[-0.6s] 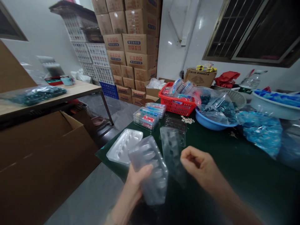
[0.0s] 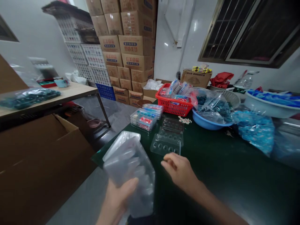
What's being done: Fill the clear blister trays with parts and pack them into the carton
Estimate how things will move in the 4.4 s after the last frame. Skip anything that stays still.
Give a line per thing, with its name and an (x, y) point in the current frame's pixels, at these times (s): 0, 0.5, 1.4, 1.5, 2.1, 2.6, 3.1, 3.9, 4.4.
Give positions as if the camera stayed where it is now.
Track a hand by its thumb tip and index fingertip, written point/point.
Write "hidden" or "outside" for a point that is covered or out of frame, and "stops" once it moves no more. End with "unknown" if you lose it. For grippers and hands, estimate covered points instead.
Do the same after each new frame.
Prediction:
stack of clear blister trays: (131, 176) (160, 183) (139, 181) (128, 177) (93, 180) (117, 180) (105, 175) (102, 191) outside
clear blister tray: (166, 146) (167, 154) stops
clear blister tray: hidden hidden (158, 182) (163, 169) (159, 170) (160, 184) (158, 181) (159, 180) (160, 175)
left hand: (139, 176)/(135, 163) (168, 189)/(163, 169) (148, 184)/(144, 163) (120, 178)/(120, 164) (96, 188)/(96, 169) (122, 183)/(117, 163) (106, 182)/(107, 170) (98, 209)/(109, 182) outside/(150, 201)
right hand: (164, 165)/(164, 168) (167, 205)/(173, 216) (166, 192)/(171, 206) (174, 182)/(178, 193) (167, 164)/(167, 160) (170, 164)/(167, 169) (161, 203)/(169, 207) (165, 198)/(167, 206) (165, 199)/(165, 200)

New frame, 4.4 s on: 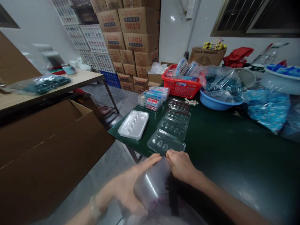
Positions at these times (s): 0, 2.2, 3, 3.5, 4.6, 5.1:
stack of clear blister trays: (152, 182) (159, 144) (180, 145) (183, 144) (177, 139) (185, 141)
clear blister tray: (165, 144) (159, 139) stops
clear blister tray: hidden hidden hidden hidden (202, 120) (210, 121)
left hand: (143, 219)/(158, 157) (149, 139)/(155, 141) (189, 145)/(184, 136) (191, 143)/(186, 136) (179, 132)/(177, 127) (192, 137)/(186, 131)
right hand: (170, 160)/(170, 161) (202, 114)/(202, 113) (186, 153)/(188, 160) (188, 151)/(190, 156) (207, 127)/(203, 128) (190, 152)/(192, 153)

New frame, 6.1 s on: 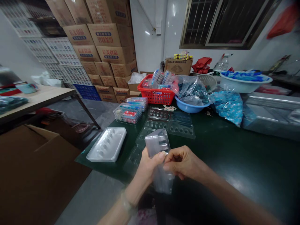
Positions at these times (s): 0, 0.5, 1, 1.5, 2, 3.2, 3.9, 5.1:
stack of clear blister trays: (160, 159) (161, 161) (163, 161) (163, 162) (153, 157) hidden outside (192, 205)
clear blister tray: hidden hidden hidden hidden (189, 140) (184, 148) (186, 148) (183, 153)
left hand: (164, 153)/(161, 148) (163, 154)/(162, 150) (165, 154)/(164, 149) (166, 155)/(164, 150) (154, 150)/(153, 144) unknown
right hand: (165, 167)/(168, 169) (165, 165)/(169, 171) (167, 164)/(170, 169) (167, 163)/(172, 170) (203, 149)/(203, 155) (190, 158)/(191, 162) (192, 158)/(192, 161) (190, 168)/(191, 163)

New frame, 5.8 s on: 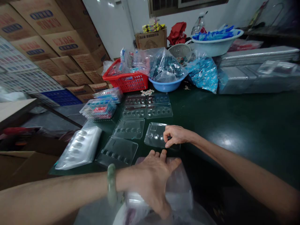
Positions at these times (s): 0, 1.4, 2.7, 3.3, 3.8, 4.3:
stack of clear blister trays: (162, 186) (163, 184) (163, 184) (121, 194) (59, 209) (111, 175)
clear blister tray: hidden hidden hidden (188, 173) (159, 158) (166, 153)
left hand: (163, 223)/(180, 163) (167, 216)/(184, 159) (178, 215)/(179, 161) unknown
right hand: (167, 147)/(167, 143) (169, 142)/(168, 145) (171, 142)/(173, 145) (218, 193)/(210, 193) (170, 172)/(168, 176) (156, 176)/(155, 168)

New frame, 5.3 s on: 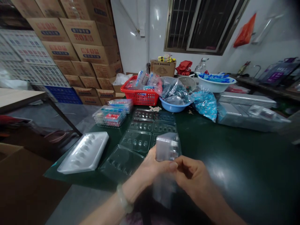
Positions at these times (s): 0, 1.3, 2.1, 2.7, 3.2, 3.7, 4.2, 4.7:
stack of clear blister trays: (166, 167) (158, 153) (169, 166) (171, 168) (159, 158) (161, 155) (156, 150) (149, 144)
clear blister tray: hidden hidden hidden hidden (187, 138) (181, 144) (176, 145) (194, 126)
left hand: (177, 164)/(173, 153) (160, 142)/(160, 139) (174, 151)/(173, 151) (176, 154)/(176, 154) (158, 145)/(158, 146) (157, 143)/(159, 143) (152, 141)/(155, 140) (143, 136)/(147, 135)
right hand: (172, 170)/(173, 176) (181, 127)/(181, 129) (172, 165)/(175, 174) (174, 164)/(178, 175) (204, 145)/(205, 149) (197, 140)/(193, 140) (191, 154)/(180, 147) (206, 136)/(203, 133)

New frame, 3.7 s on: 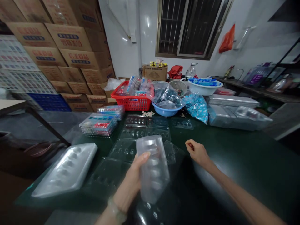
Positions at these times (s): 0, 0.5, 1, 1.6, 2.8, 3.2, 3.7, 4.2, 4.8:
stack of clear blister trays: (153, 167) (148, 162) (139, 156) (134, 159) (117, 165) (108, 173) (127, 178) (152, 169) (161, 176)
clear blister tray: (164, 203) (164, 203) (164, 203) (164, 203) (146, 202) (164, 196) (161, 185) hidden hidden
clear blister tray: (173, 153) (169, 154) (186, 132) (199, 145) (186, 136) stops
left hand: (148, 155)/(150, 154) (143, 153)/(147, 151) (133, 148)/(138, 146) (126, 154)/(128, 151) (105, 160)/(111, 149) (97, 170)/(104, 162) (115, 168)/(122, 164) (151, 160)/(150, 156) (164, 165)/(162, 159)
right hand: (190, 146)/(187, 146) (185, 161)/(174, 155) (198, 141)/(196, 138) (200, 143)/(195, 137) (170, 190)/(165, 186) (177, 168)/(174, 165) (165, 161)/(163, 164) (165, 180)/(163, 177) (163, 180)/(165, 185)

